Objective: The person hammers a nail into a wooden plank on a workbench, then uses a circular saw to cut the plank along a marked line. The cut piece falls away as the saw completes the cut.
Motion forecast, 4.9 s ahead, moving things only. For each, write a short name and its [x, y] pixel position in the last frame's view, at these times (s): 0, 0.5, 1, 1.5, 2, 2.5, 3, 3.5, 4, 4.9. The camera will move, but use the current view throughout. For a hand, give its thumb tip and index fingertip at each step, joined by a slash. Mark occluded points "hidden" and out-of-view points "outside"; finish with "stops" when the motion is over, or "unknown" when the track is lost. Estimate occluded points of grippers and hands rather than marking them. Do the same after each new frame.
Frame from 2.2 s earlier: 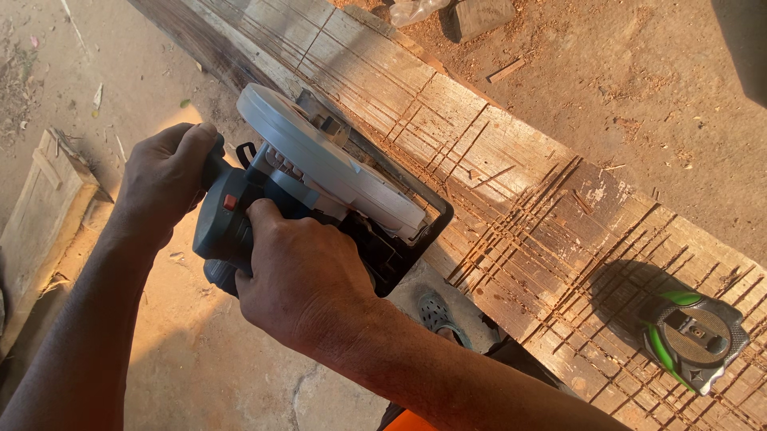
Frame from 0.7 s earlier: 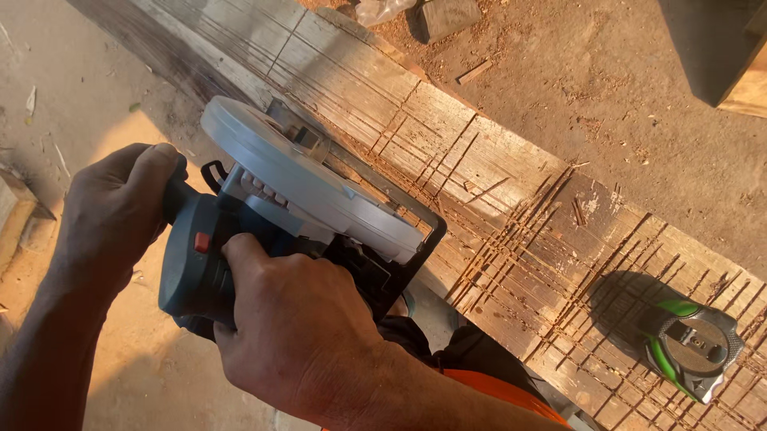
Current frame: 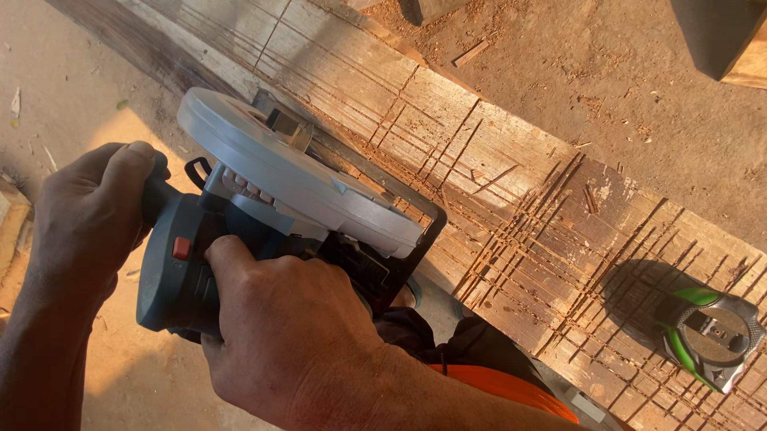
circular saw with silver blade guard: [276, 215] [272, 213] [271, 209] [260, 211] [257, 198] [245, 198] [247, 187] [239, 180] [234, 174] [226, 167]
left hand: [140, 150]/[164, 169] [140, 149]/[159, 161] [136, 147]/[159, 162] [129, 143]/[154, 161] [127, 133]/[153, 156] [110, 139]/[138, 163] [109, 130]/[136, 147] [102, 122]/[128, 142] [96, 115]/[120, 131] [88, 105]/[111, 122]
right hand: [215, 346]/[230, 277] [214, 346]/[229, 272] [204, 336]/[220, 266] [193, 335]/[212, 261] [189, 322]/[207, 254] [170, 310]/[194, 267] [167, 300]/[192, 243] [154, 287]/[183, 235] [146, 281]/[176, 226] [133, 267]/[165, 218]

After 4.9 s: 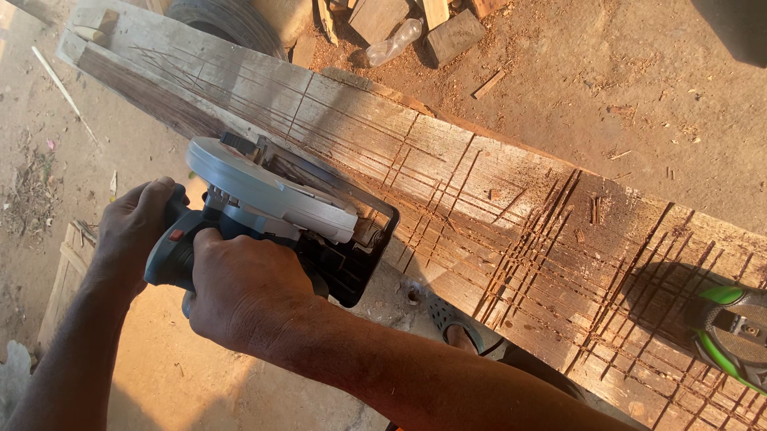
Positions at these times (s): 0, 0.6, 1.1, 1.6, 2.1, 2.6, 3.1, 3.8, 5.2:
circular saw with silver blade guard: [264, 217] [256, 209] [251, 203] [246, 201] [242, 198] [239, 194] [235, 192] [230, 188] [218, 179]
left hand: [162, 182]/[179, 192] [155, 177]/[174, 188] [152, 174]/[171, 185] [148, 171]/[166, 181] [146, 168]/[164, 178] [144, 165]/[159, 174] [142, 161]/[160, 172] [137, 158]/[156, 168] [129, 151]/[149, 164]
right hand: [192, 304]/[216, 263] [184, 295]/[209, 253] [179, 287]/[204, 246] [177, 283]/[200, 239] [174, 278]/[194, 243] [166, 272]/[191, 233] [168, 265]/[188, 229] [163, 262]/[184, 224] [154, 249]/[174, 214]

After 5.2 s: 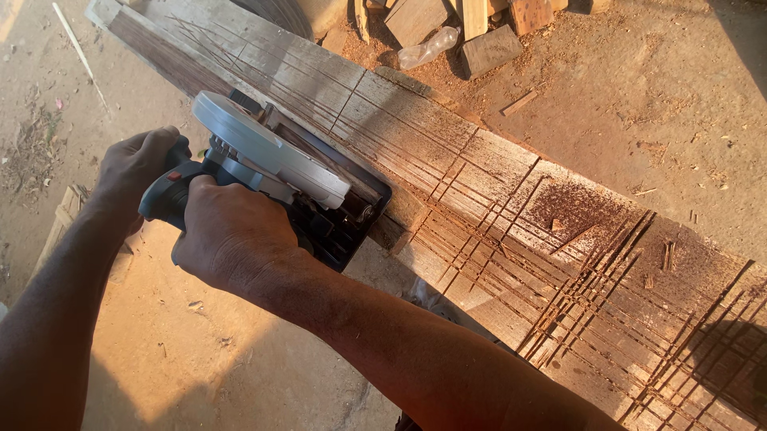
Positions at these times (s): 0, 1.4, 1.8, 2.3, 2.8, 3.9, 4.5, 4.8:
circular saw with silver blade guard: [258, 172] [247, 164] [246, 162] [240, 157] [238, 158] [224, 145] [218, 139] [214, 135]
left hand: [168, 131]/[183, 145] [160, 124]/[176, 140] [158, 123]/[173, 138] [155, 116]/[173, 131] [153, 117]/[171, 132] [142, 105]/[162, 122] [136, 101]/[154, 118] [134, 97]/[153, 113]
right hand: [190, 243]/[213, 206] [180, 233]/[202, 195] [178, 231]/[200, 193] [174, 224]/[194, 188] [171, 220]/[191, 187] [156, 208]/[179, 173] [150, 201]/[172, 167] [149, 194]/[167, 160]

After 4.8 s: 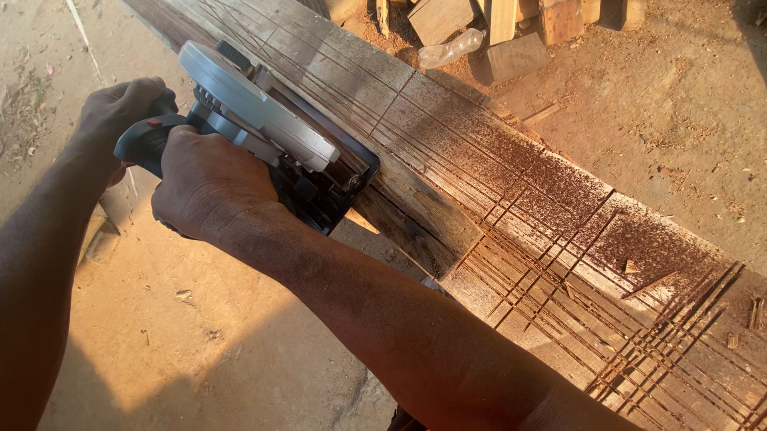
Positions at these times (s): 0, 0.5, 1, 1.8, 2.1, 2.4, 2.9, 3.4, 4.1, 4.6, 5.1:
circular saw with silver blade guard: [242, 131] [243, 131] [235, 124] [229, 121] [226, 118] [224, 114] [218, 110] [216, 106] [209, 98] [200, 91] [193, 82]
left hand: [154, 81]/[171, 99] [153, 81]/[169, 97] [149, 78]/[165, 96] [145, 72]/[162, 92] [144, 70]/[163, 90] [143, 68]/[162, 86] [139, 63]/[156, 80] [132, 52]/[154, 74] [127, 52]/[147, 72] [120, 47]/[139, 66] [118, 36]/[136, 56]
right hand: [171, 197]/[192, 158] [169, 195]/[192, 164] [157, 185]/[181, 159] [158, 181]/[176, 148] [159, 177]/[176, 142] [156, 171]/[176, 139] [147, 162]/[164, 138] [145, 156]/[164, 126] [137, 151]/[156, 120] [129, 139]/[149, 114] [120, 129]/[145, 106]

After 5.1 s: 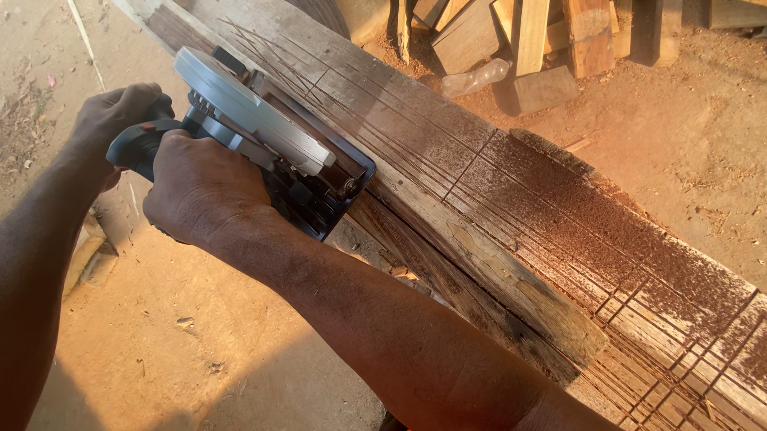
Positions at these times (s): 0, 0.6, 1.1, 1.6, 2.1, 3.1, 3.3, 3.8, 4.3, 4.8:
circular saw with silver blade guard: [237, 134] [230, 129] [224, 124] [221, 120] [216, 113] [202, 95] [198, 92] [189, 82] [185, 72] [179, 68]
left hand: [155, 83]/[171, 100] [149, 77]/[164, 97] [143, 75]/[159, 92] [140, 72]/[156, 91] [135, 64]/[151, 83] [124, 48]/[140, 68] [121, 42]/[138, 62] [117, 34]/[134, 51] [112, 24]/[126, 37] [108, 17]/[126, 36]
right hand: [161, 200]/[187, 167] [152, 186]/[171, 159] [146, 182]/[169, 153] [141, 176]/[167, 147] [140, 162]/[162, 140] [121, 143]/[147, 120] [122, 138]/[144, 113] [110, 126]/[133, 105] [108, 111]/[125, 93] [103, 107]/[124, 86]

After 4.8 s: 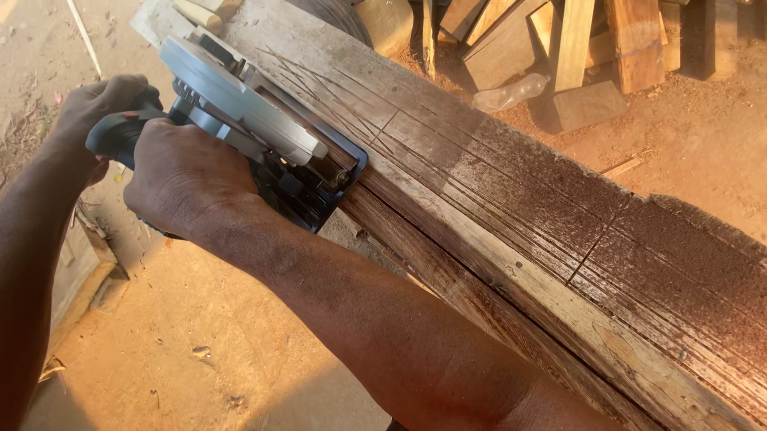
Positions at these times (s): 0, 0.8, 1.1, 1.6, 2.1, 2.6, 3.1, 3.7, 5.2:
circular saw with silver blade guard: [225, 122] [214, 109] [209, 106] [199, 95] [194, 91] [190, 87] [183, 82] [186, 81] [165, 97]
left hand: [145, 68]/[161, 84] [134, 65]/[146, 80] [134, 54]/[148, 69] [132, 49]/[144, 64] [125, 44]/[141, 60] [119, 39]/[135, 53] [119, 30]/[136, 47] [113, 29]/[130, 50] [83, 13]/[105, 60]
right hand: [144, 184]/[166, 153] [132, 169]/[155, 140] [126, 163]/[149, 132] [126, 154]/[144, 130] [117, 145]/[138, 117] [113, 139]/[132, 112] [112, 131]/[129, 110] [120, 127]/[136, 93] [106, 120]/[122, 98]

